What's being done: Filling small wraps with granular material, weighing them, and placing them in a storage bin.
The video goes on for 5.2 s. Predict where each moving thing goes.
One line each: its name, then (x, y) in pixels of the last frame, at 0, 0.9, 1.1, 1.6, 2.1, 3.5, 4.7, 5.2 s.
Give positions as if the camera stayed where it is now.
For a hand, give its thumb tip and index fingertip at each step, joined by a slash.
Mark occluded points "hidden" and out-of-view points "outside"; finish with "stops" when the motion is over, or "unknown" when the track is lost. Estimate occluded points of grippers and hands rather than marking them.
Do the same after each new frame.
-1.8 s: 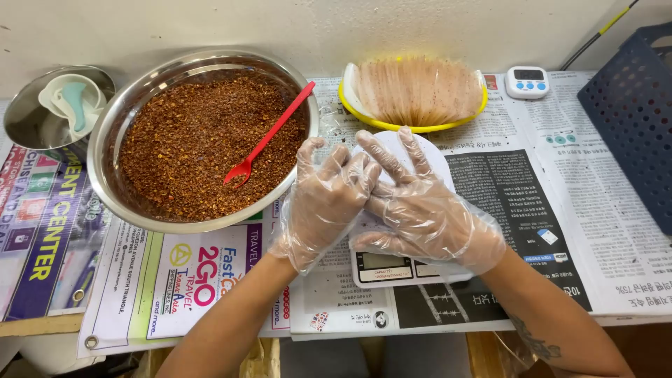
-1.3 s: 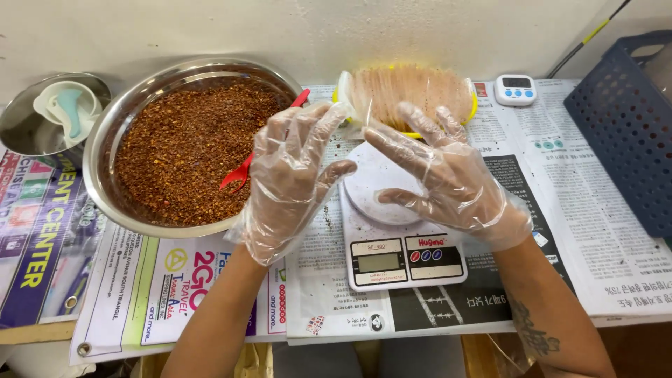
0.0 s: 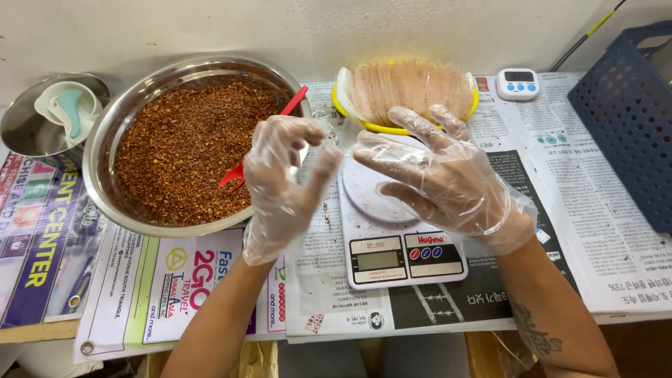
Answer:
red plastic spoon: (262, 140) (262, 140) (262, 140) (262, 140) (262, 140) (262, 140) (266, 80) (266, 86)
small clear plastic bag: (341, 134) (360, 155) (376, 153) (378, 153) (378, 175) (382, 173) (125, 106) (134, 110)
left hand: (328, 147)/(319, 138) (340, 152)/(341, 146) (348, 162)/(351, 144) (362, 162)/(361, 151) (382, 186)/(366, 171) (381, 182)/(359, 184) (122, 101)/(120, 116) (139, 112)/(130, 122)
right hand: (382, 191)/(358, 154) (393, 180)/(369, 147) (399, 183)/(374, 149) (391, 180)/(378, 160) (379, 219)/(357, 193) (428, 181)/(420, 164) (256, 87)/(261, 105) (249, 67)/(245, 66)

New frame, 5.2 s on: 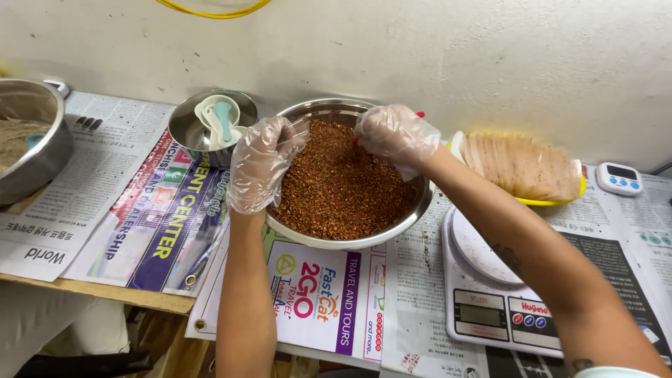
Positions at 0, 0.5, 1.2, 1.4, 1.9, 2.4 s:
red plastic spoon: (386, 134) (403, 117) (406, 101) (353, 119) (398, 140) (370, 138)
small clear plastic bag: (295, 133) (300, 138) (300, 137) (296, 125) (300, 133) (305, 145)
left hand: (297, 136)/(289, 142) (309, 142)/(295, 147) (310, 143)/(299, 149) (301, 130)/(297, 139) (306, 132)/(293, 142) (316, 148)/(300, 153)
right hand: (378, 117)/(381, 116) (390, 124)/(402, 134) (388, 109)/(397, 127) (337, 128)/(339, 133) (409, 109)/(418, 126) (375, 115)/(382, 131)

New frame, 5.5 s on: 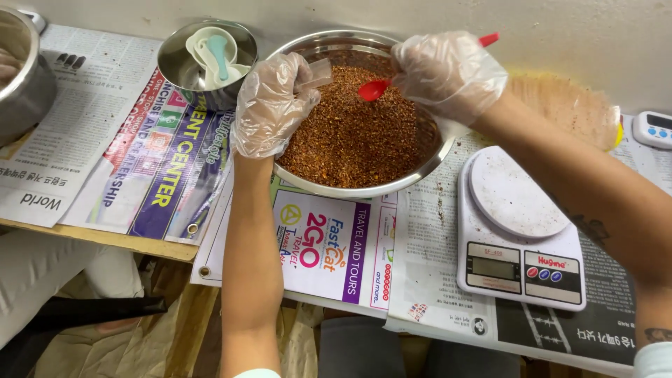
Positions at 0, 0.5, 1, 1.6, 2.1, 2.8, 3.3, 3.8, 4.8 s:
red plastic spoon: (420, 70) (430, 63) (412, 58) (409, 58) (394, 22) (651, 108) (565, 287) (568, 278) (596, 148)
small clear plastic bag: (315, 75) (317, 79) (321, 78) (326, 82) (321, 66) (542, 110) (536, 156) (539, 171) (541, 162)
left hand: (315, 89)/(305, 86) (311, 101)/(305, 86) (326, 101)/(308, 91) (319, 101)/(315, 96) (341, 88)/(334, 82) (575, 88)/(572, 101) (562, 136)/(566, 144) (560, 147)/(559, 156) (556, 171)/(559, 145)
right hand: (409, 60)/(423, 81) (407, 69)/(412, 73) (382, 72)/(389, 67) (377, 68)/(385, 71) (397, 9)/(390, 30) (663, 97)/(657, 101) (552, 284)/(540, 260) (559, 287)/(537, 269) (545, 179)/(546, 176)

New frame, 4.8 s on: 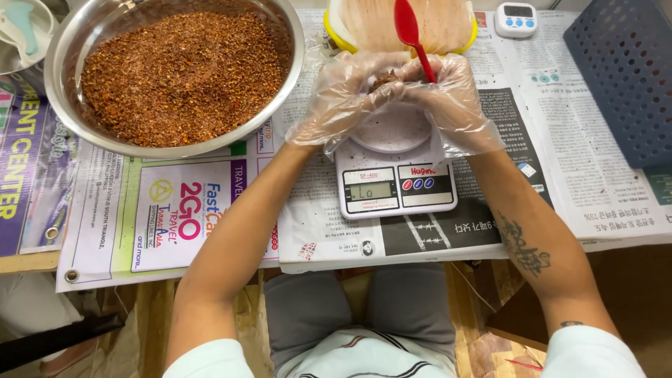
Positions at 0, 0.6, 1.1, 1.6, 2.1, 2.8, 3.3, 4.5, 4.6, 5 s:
red plastic spoon: (418, 47) outside outside outside outside outside (243, 7) (227, 8) outside (225, 4)
small clear plastic bag: (384, 76) (294, 45) (148, 4) (146, 8) (182, 16) outside (201, 14) (195, 21) (191, 13) (190, 20)
left hand: (402, 81)/(406, 55) (304, 4)/(309, 5) (188, 45)/(173, 22) (170, 51)/outside (187, 72)/(185, 11) (161, 20)/outside (160, 19)/(177, 11) (162, 28)/(179, 36) (157, 24)/(175, 30) (155, 28)/(168, 39)
right hand: (383, 92)/(386, 88) outside/(398, 22) outside outside outside outside outside outside outside outside

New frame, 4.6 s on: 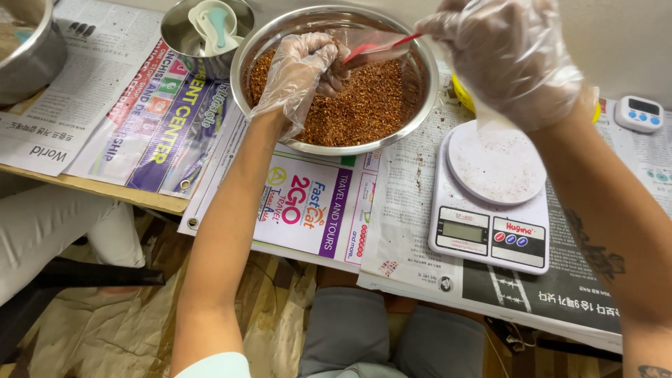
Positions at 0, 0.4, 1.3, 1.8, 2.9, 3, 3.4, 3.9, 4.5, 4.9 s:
red plastic spoon: (399, 43) (395, 48) (448, 36) (385, 107) (382, 99) stops
small clear plastic bag: (364, 49) (360, 54) (314, 34) (340, 33) (520, 95) (522, 98) (512, 104) (529, 124) (525, 126) (515, 129)
left hand: (335, 51)/(348, 59) (330, 53)/(339, 64) (294, 44)/(302, 39) (329, 56)/(331, 53) (500, 121)/(493, 106) (498, 127)/(489, 110) (494, 134)/(485, 119) (507, 143)/(505, 126) (502, 136)/(505, 135) (516, 144)/(505, 140)
right hand: (434, 31)/(418, 29) (431, 33)/(413, 38) (478, 16)/(472, 22) (410, 89)/(403, 86) (539, 137)/(569, 92) (518, 149)/(546, 99) (527, 148)/(541, 107) (523, 148)/(528, 143) (537, 139)/(535, 139) (533, 139)/(532, 142)

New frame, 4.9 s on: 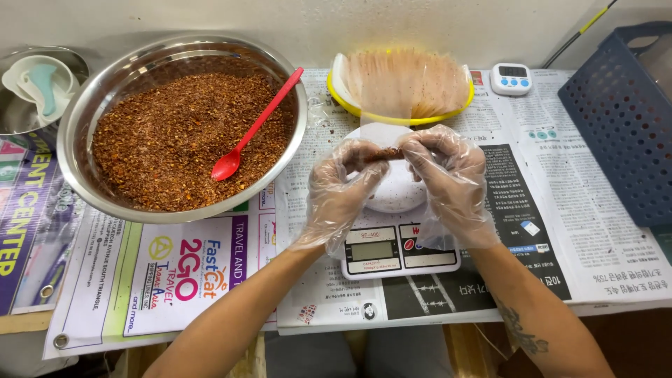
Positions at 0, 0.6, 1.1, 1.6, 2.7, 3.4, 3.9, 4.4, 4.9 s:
left hand: (387, 153)/(381, 148) (384, 154)/(387, 153) (378, 151)/(384, 153) (387, 154)/(388, 151) (388, 155)/(388, 149) (372, 153)/(383, 155) (369, 149)/(370, 142) (381, 154)/(375, 138) (381, 160)/(376, 144)
right hand: (405, 141)/(406, 143) (389, 155)/(391, 150) (398, 157)/(395, 153) (400, 156)/(396, 154) (395, 155)/(414, 123) (389, 160)/(391, 151) (401, 150)/(403, 144) (405, 139)/(409, 134) (394, 150)/(398, 144)

